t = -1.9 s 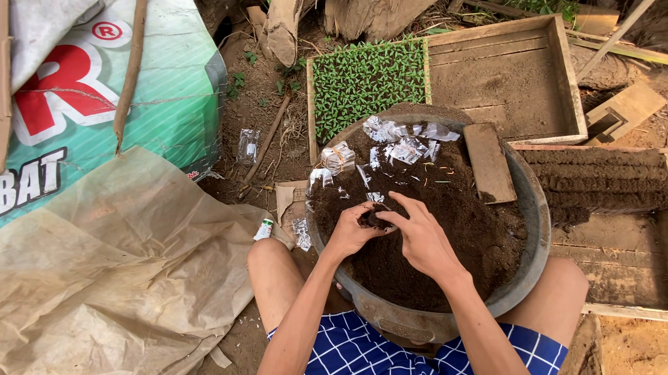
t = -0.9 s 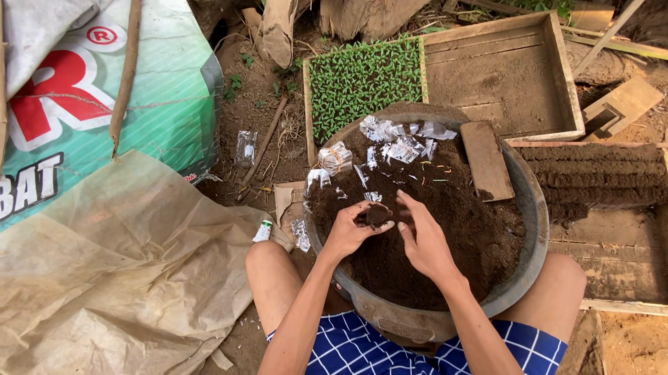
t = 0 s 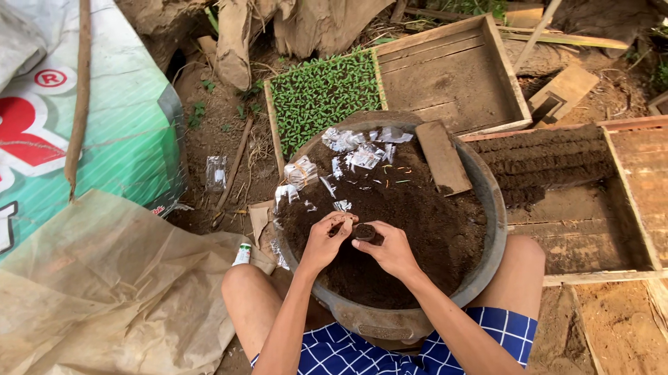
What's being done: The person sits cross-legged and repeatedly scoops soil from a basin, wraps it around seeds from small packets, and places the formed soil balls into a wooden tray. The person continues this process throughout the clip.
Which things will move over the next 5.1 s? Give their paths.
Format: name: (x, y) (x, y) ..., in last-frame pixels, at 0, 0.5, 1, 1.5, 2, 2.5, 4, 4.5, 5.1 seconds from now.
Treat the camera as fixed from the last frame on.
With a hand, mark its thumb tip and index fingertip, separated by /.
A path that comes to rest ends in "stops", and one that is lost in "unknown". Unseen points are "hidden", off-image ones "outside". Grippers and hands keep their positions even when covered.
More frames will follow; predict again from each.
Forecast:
small soil-filled plastic bag: (364, 232) (368, 228) (473, 192) (567, 201) (543, 202) (545, 200) hidden hidden hidden
small clear plastic seedling bag: (342, 205) (342, 205) (342, 205) (342, 205) (342, 205) (342, 205) (342, 205) (349, 205) (357, 204)
left hand: (351, 218)/(357, 218) (365, 246)/(363, 222) (368, 247)/(366, 228) (359, 239)/(356, 238) (315, 251)/(311, 242) (327, 249)/(325, 240) (367, 231)/(364, 227) (362, 224)/(363, 220) (350, 203)/(352, 206)
right hand: (354, 243)/(355, 229) (359, 236)/(364, 220) (457, 198)/(471, 180) (557, 200)/(567, 197) (539, 207)/(552, 194) (544, 202)/(555, 191) (384, 204)/(383, 197) (350, 202)/(348, 199) (365, 194)/(360, 192)

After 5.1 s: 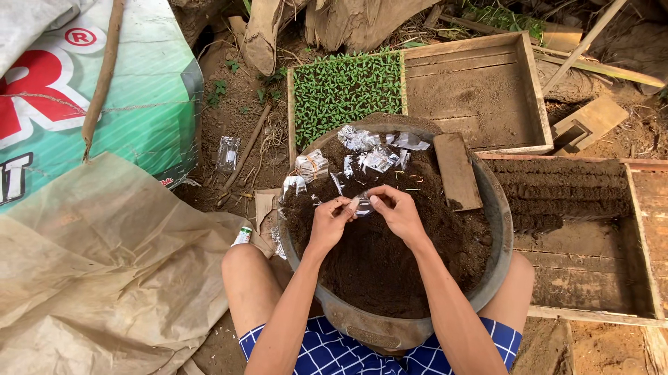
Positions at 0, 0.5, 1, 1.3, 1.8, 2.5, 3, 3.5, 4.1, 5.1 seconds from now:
small clear plastic seedling bag: (362, 205) (362, 211) (361, 213) (358, 205) (354, 205) (364, 231) (374, 238) (345, 207) (364, 228) (359, 228)
left hand: (356, 203)/(357, 206) (358, 206)/(358, 216) (363, 205)/(362, 218) (353, 202)/(354, 210) (355, 203)/(356, 208) (367, 214)/(368, 213) (373, 224)/(368, 239) (340, 214)/(339, 219) (356, 231)/(355, 234) (359, 242)/(364, 238)
right hand: (372, 196)/(367, 193) (366, 197)/(361, 201) (364, 197)/(363, 212) (376, 190)/(367, 195) (360, 206)/(357, 203) (369, 220)/(372, 229) (376, 221)/(378, 229) (360, 209)/(348, 200) (394, 218)/(388, 228) (375, 180)/(376, 204)

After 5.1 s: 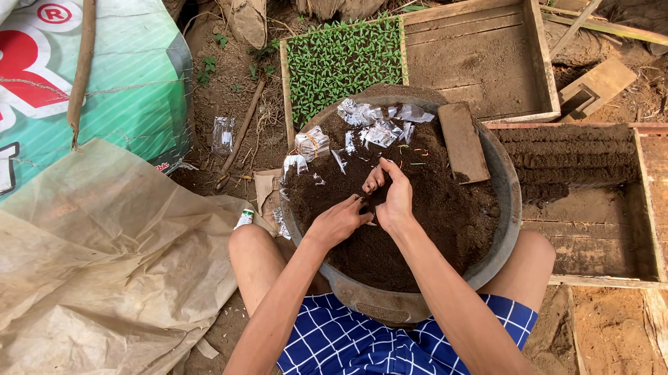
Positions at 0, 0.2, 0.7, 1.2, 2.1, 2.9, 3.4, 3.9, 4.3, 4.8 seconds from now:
left hand: (365, 222)/(370, 218) (364, 223)/(369, 219) (362, 217)/(361, 220) (359, 216)/(360, 221) (359, 216)/(363, 218) (361, 220)/(357, 222) (360, 219)/(358, 221) (363, 215)/(358, 196) (380, 218)/(380, 199) (381, 212)/(385, 200)
right hand: (381, 158)/(383, 183) (383, 160)/(384, 187) (377, 258)/(371, 245) (374, 219)/(363, 208) (382, 209)/(379, 191) (395, 177)/(390, 203) (370, 218)/(365, 214) (390, 210)/(386, 206) (384, 213)/(379, 209) (382, 202)/(377, 205)

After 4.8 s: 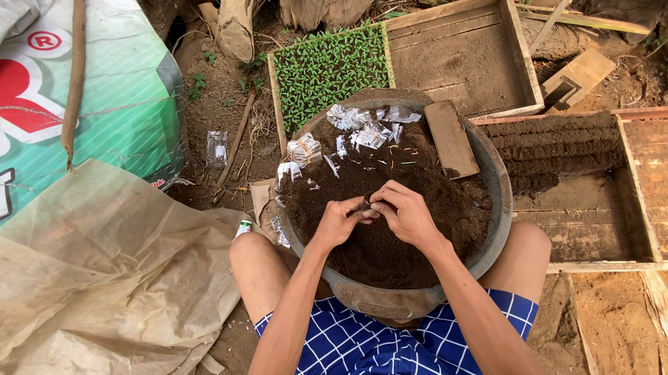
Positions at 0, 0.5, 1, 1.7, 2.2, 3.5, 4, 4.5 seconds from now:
small clear plastic seedling bag: (366, 207) (361, 207) (356, 203) (356, 205) (356, 203) (357, 209) (351, 203) (353, 205)
right hand: (373, 201)/(369, 205) (362, 217)/(357, 198) (365, 259)/(362, 243) (368, 199)/(361, 194) (361, 260)/(367, 235) (356, 215)/(361, 204) (375, 212)/(378, 207) (379, 212)/(371, 208)

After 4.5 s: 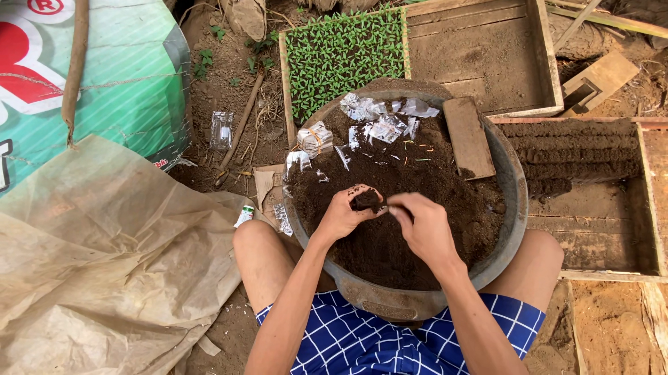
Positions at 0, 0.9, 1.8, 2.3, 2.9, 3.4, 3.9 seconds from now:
small clear plastic seedling bag: (365, 201) (368, 207) (374, 209) (370, 211) (372, 210) (375, 208) (427, 199)
right hand: (392, 211)/(385, 205) (367, 238)/(362, 199) (387, 209)/(385, 212) (380, 216)/(376, 205) (386, 214)/(388, 195) (374, 228)/(378, 201) (418, 209)/(427, 191)

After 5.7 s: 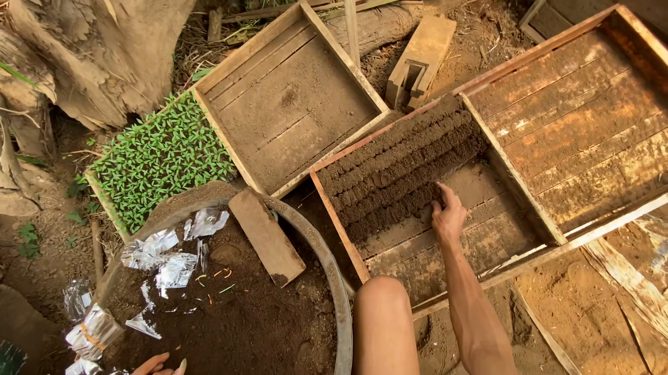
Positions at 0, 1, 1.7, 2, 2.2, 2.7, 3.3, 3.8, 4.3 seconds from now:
small clear plastic seedling bag: hidden hidden (156, 356) (176, 358) (152, 356) (184, 366) (150, 374) outside outside
crumpled clear plastic bag: hidden hidden hidden hidden (150, 369) outside stops
left hand: (190, 368)/(173, 354) outside outside/(139, 373) (171, 362)/(167, 353) (142, 359)/(144, 359) (181, 373)/(181, 369) (140, 370)/(154, 374) outside outside
right hand: (436, 203)/(440, 182) (154, 330)/(151, 294) (182, 342)/(179, 344) (180, 345)/(191, 342) (180, 334)/(186, 337) (171, 351)/(188, 347) (159, 365)/(157, 356) outside outside

